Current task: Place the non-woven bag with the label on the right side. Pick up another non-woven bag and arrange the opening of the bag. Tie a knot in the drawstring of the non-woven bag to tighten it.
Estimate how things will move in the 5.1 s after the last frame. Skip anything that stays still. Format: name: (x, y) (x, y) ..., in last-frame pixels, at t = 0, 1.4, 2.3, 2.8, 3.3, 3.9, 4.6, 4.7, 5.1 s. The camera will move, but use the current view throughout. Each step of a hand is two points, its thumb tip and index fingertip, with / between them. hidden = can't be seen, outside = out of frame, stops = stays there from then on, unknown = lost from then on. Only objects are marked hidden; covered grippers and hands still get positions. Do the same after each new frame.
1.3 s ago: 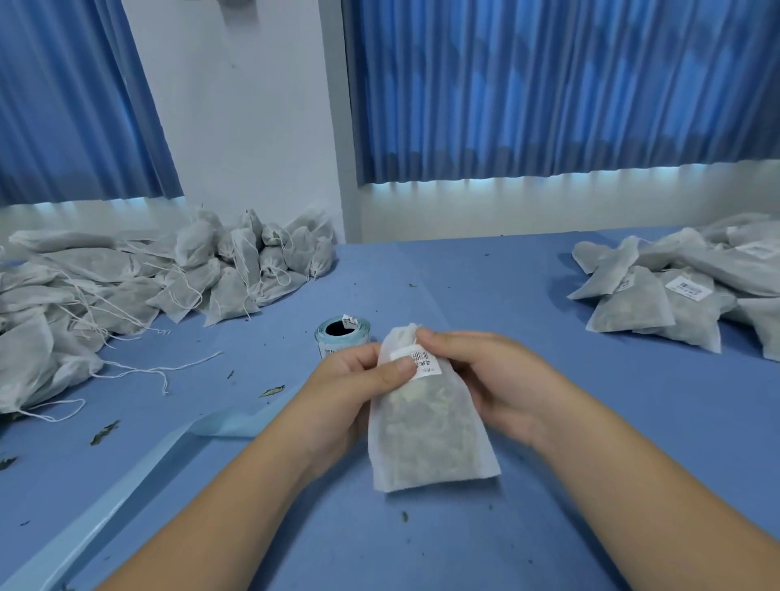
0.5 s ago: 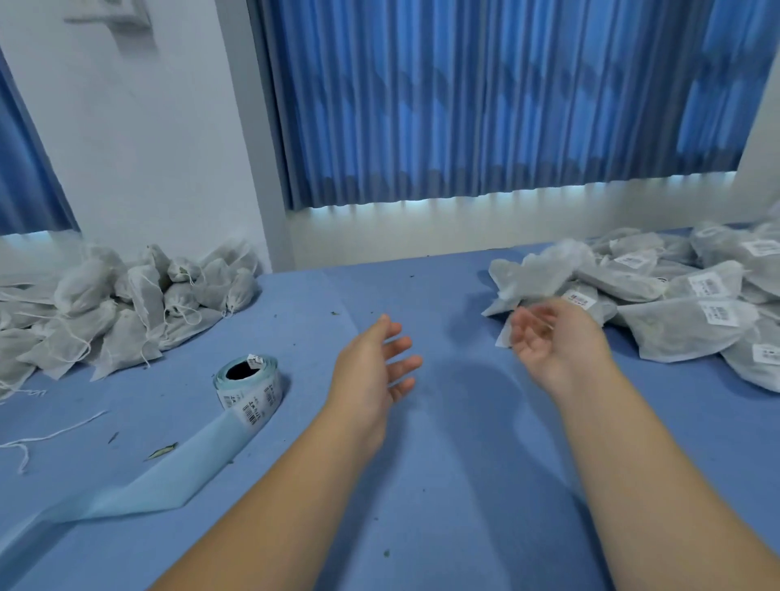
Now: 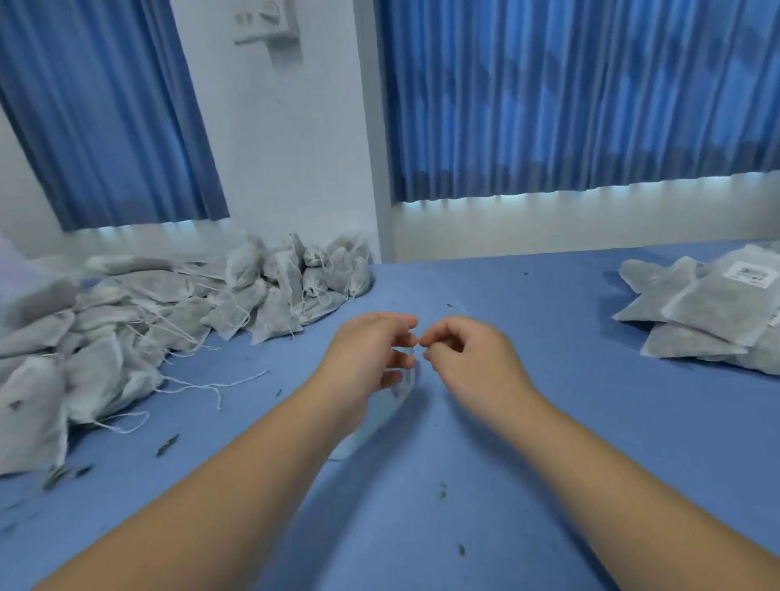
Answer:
white non-woven bag: (273, 317) (268, 320) (424, 324) (516, 343) (485, 382) (392, 430) (474, 406) (486, 403) (446, 444)
left hand: (412, 324)/(418, 325) (256, 358)/(268, 348) (344, 315)/(376, 327) (514, 325)/(516, 321) (519, 381)/(509, 365) (526, 400)/(524, 418) (504, 369)/(507, 393) (521, 391)/(512, 417) (490, 365)/(486, 385)
right hand: (435, 348)/(420, 349) (339, 351)/(347, 360) (453, 318)/(445, 309) (497, 375)/(481, 353) (517, 366)/(520, 378) (518, 381)/(526, 388) (515, 370)/(518, 384) (518, 372)/(521, 382) (498, 358)/(495, 360)

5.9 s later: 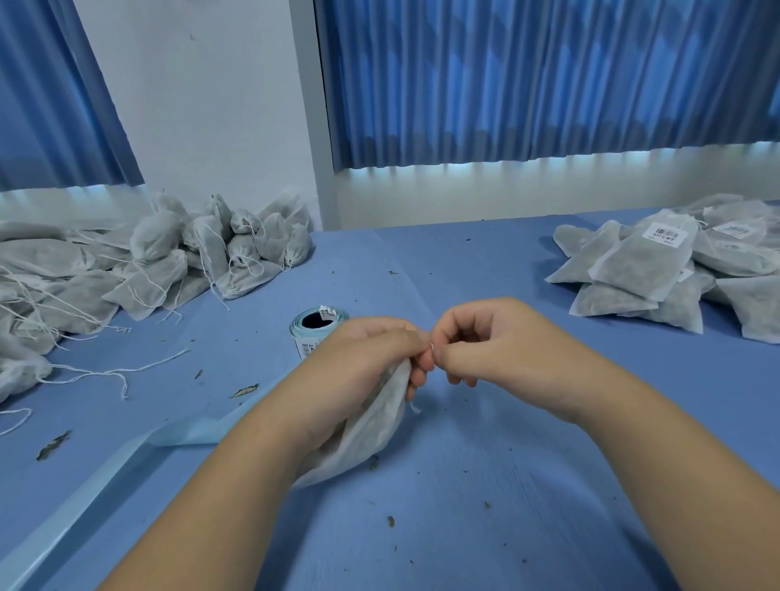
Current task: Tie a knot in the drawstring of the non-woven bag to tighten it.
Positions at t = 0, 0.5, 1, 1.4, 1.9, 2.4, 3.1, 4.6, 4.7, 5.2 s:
white non-woven bag: (366, 429) (365, 430) (368, 426) (370, 428) (370, 426) (368, 439) (370, 447) (371, 474) (374, 475) (370, 459)
left hand: (428, 343)/(429, 375) (439, 345)/(433, 363) (422, 326)/(422, 351) (426, 338)/(419, 358) (436, 337)/(430, 358) (443, 341)/(443, 369) (440, 366)/(448, 375) (424, 332)/(423, 348) (422, 332)/(425, 348) (426, 329)/(439, 345)
right hand: (438, 362)/(429, 369) (437, 355)/(437, 360) (419, 354)/(422, 347) (420, 341)/(425, 338) (435, 343)/(435, 320) (440, 350)/(436, 326) (446, 368)/(445, 350) (436, 340)/(424, 345) (432, 338)/(426, 347) (431, 343)/(432, 358)

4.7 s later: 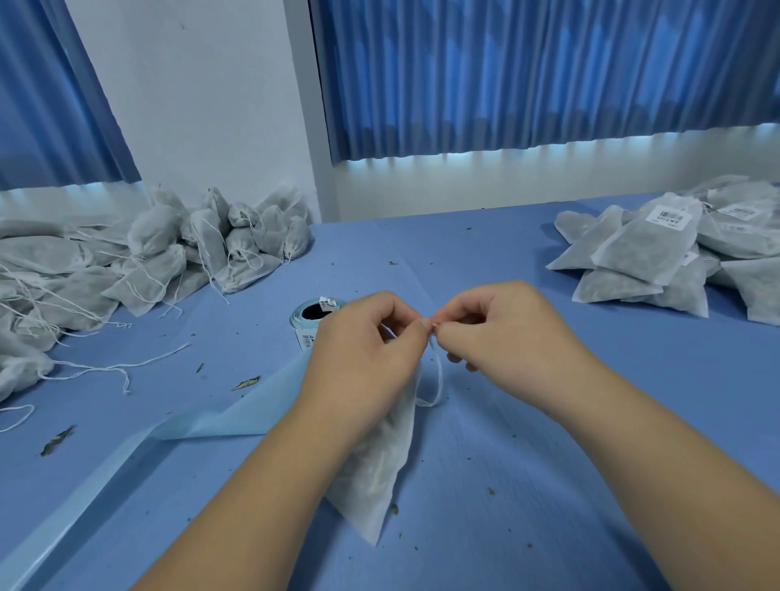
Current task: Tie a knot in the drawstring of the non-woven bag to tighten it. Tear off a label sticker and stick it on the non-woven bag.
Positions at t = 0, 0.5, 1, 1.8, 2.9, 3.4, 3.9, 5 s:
white non-woven bag: (377, 463) (372, 448) (372, 432) (381, 455) (384, 467) (384, 459) (386, 458) (416, 411)
left hand: (422, 320)/(426, 336) (427, 316)/(440, 332) (426, 327)/(417, 343) (429, 321)/(428, 337) (431, 325)/(435, 343) (414, 324)/(418, 341) (424, 329)/(424, 346) (422, 320)/(404, 351)
right hand: (433, 325)/(427, 335) (432, 331)/(433, 346) (423, 327)/(428, 337) (427, 328)/(434, 344) (463, 289)/(490, 300) (457, 321)/(484, 328) (441, 314)/(498, 314) (444, 290)/(482, 300)

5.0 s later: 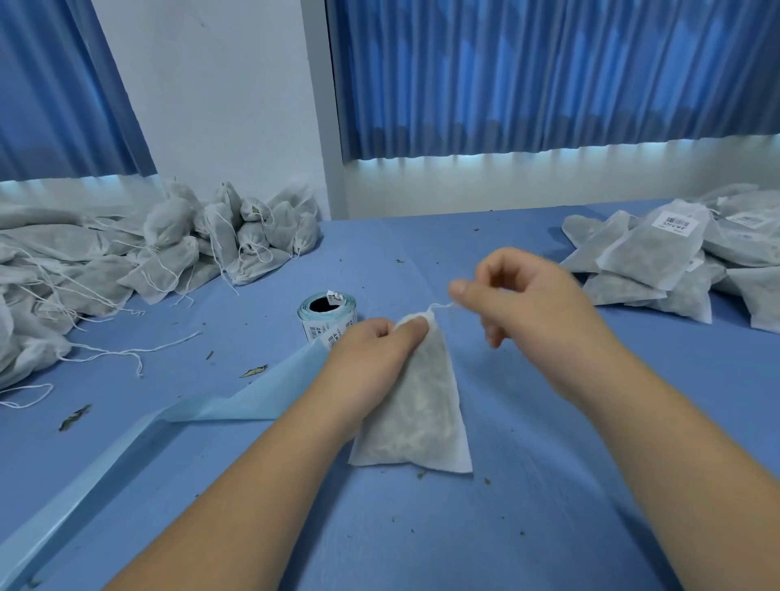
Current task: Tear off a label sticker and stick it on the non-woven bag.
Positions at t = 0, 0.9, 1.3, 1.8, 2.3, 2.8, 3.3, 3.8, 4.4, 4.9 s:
white non-woven bag: (417, 402) (423, 371) (386, 367) (276, 427) (207, 451) (195, 461) (198, 463) (196, 458) (193, 454) (179, 449)
white barcode label sticker: hidden hidden hidden (332, 341) (303, 370) (299, 374) (296, 379) (292, 384) (313, 396) (330, 369)
left hand: (427, 315)/(408, 345) (418, 324)/(428, 329) (370, 348)/(384, 331) (255, 398)/(258, 377) (183, 409)/(201, 393) (174, 423)/(185, 416) (175, 428)/(190, 418) (171, 423)/(185, 414) (162, 428)/(175, 414) (161, 423)/(167, 399)
right hand: (448, 285)/(485, 296) (421, 346)/(411, 346) (411, 339)/(393, 325) (344, 370)/(328, 326) (310, 368)/(316, 363) (272, 392)/(277, 392) (284, 395)/(282, 399) (308, 383)/(281, 373) (333, 391)/(310, 385) (351, 369)/(318, 360)

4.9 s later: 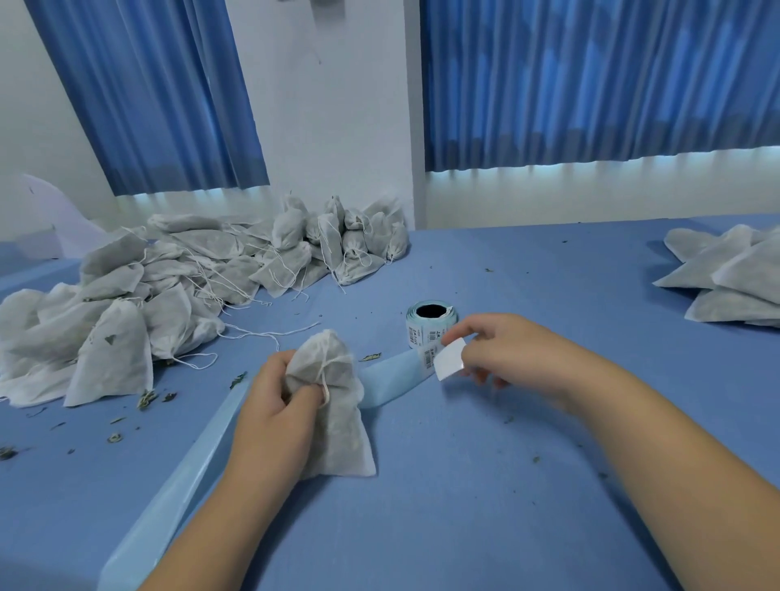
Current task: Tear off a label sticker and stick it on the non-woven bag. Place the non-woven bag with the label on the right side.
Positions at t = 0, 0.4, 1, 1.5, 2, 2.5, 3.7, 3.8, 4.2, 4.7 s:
white non-woven bag: (335, 408) (435, 383) (521, 378) (525, 378) (513, 370) (499, 359) (606, 317) (623, 300) outside outside
white barcode label sticker: (450, 358) (456, 279) (535, 286) (534, 301) (531, 326) (514, 319) (635, 272) (646, 259) hidden hidden
left hand: (320, 387)/(329, 368) (432, 342)/(430, 323) (532, 345)/(534, 325) (529, 344)/(544, 329) (520, 330)/(540, 326) (505, 320)/(518, 313) (616, 245)/(617, 275) (625, 236)/(629, 261) (720, 196)/(711, 205) (584, 259)/(600, 247)
right hand: (468, 360)/(439, 349) (475, 304)/(444, 276) (546, 308)/(530, 294) (554, 310)/(537, 305) (554, 328)/(530, 330) (528, 330)/(513, 335) (629, 268)/(603, 283) (659, 265)/(628, 276) outside (659, 261)/(640, 260)

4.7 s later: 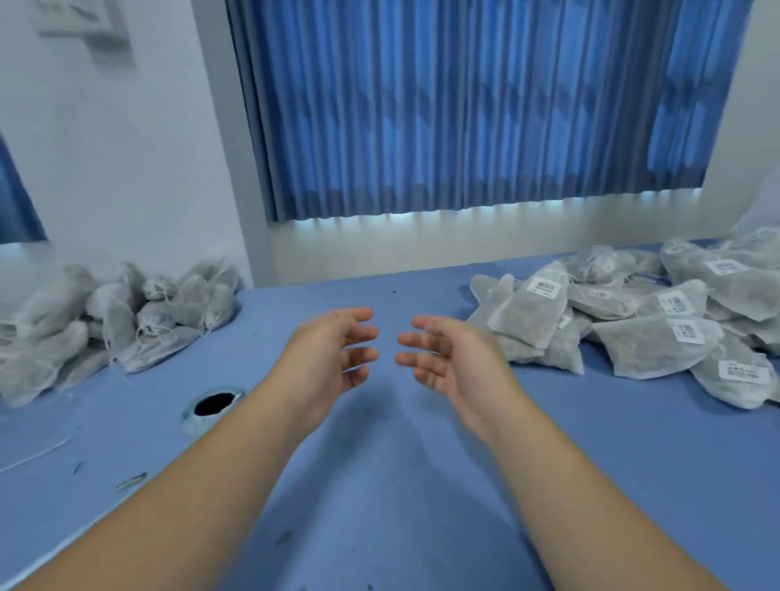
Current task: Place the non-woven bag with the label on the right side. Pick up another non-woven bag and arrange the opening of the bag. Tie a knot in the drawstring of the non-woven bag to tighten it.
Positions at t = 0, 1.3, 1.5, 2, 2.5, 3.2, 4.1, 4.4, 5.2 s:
white non-woven bag: hidden outside outside outside (147, 331) hidden (300, 458) (291, 467) (312, 478)
left hand: (359, 329)/(373, 316) outside outside outside (148, 317)/(142, 276) (335, 337)/(349, 362) (327, 353)/(340, 372) (337, 357)/(354, 370) (324, 360)/(320, 375)
right hand: (422, 326)/(409, 325) (18, 482)/(23, 494) (17, 485)/(17, 497) outside (176, 341)/(138, 361) (347, 384)/(328, 407) (350, 355)/(355, 384) (345, 383)/(342, 409) (378, 349)/(378, 364)

